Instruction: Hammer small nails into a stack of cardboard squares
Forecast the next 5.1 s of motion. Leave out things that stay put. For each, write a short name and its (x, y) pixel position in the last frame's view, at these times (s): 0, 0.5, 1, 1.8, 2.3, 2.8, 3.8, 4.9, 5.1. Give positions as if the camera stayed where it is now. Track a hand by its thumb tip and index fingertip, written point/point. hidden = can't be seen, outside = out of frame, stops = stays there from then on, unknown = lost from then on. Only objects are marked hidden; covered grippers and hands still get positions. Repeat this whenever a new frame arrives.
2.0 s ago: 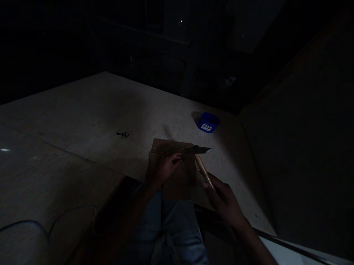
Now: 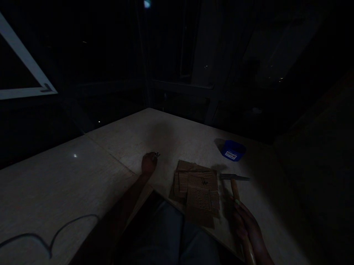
small dark nail: hidden (152, 154) (193, 170) (203, 175) (201, 174) (200, 172) (200, 168) (202, 180) (202, 180)
left hand: (156, 158)/(158, 154) (151, 155)/(154, 154) (192, 172)/(193, 171) (201, 178)/(204, 177) (200, 178)/(203, 178) (198, 178)/(204, 178) (198, 170)/(203, 169) (201, 182)/(204, 181) (201, 182)/(204, 181)

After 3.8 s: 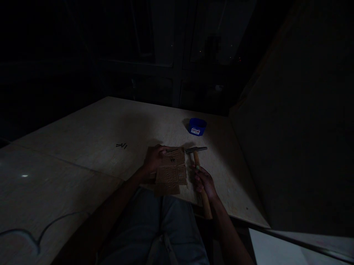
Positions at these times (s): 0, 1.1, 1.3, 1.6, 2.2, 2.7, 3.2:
wooden-handled hammer: (200, 174) (199, 174) (199, 174) (197, 177) (186, 174) (184, 175) (182, 174)
small dark nail: (166, 149) (171, 160) stops
left hand: (165, 151)/(170, 149) (170, 161)/(172, 160) (170, 162)/(173, 160) (169, 162)/(172, 161) stops
right hand: (195, 170)/(193, 166) (194, 170)/(193, 167) (194, 171)/(193, 167) (191, 174)/(189, 171) (181, 176)/(177, 172) (180, 178)/(176, 174) (180, 178)/(175, 175)

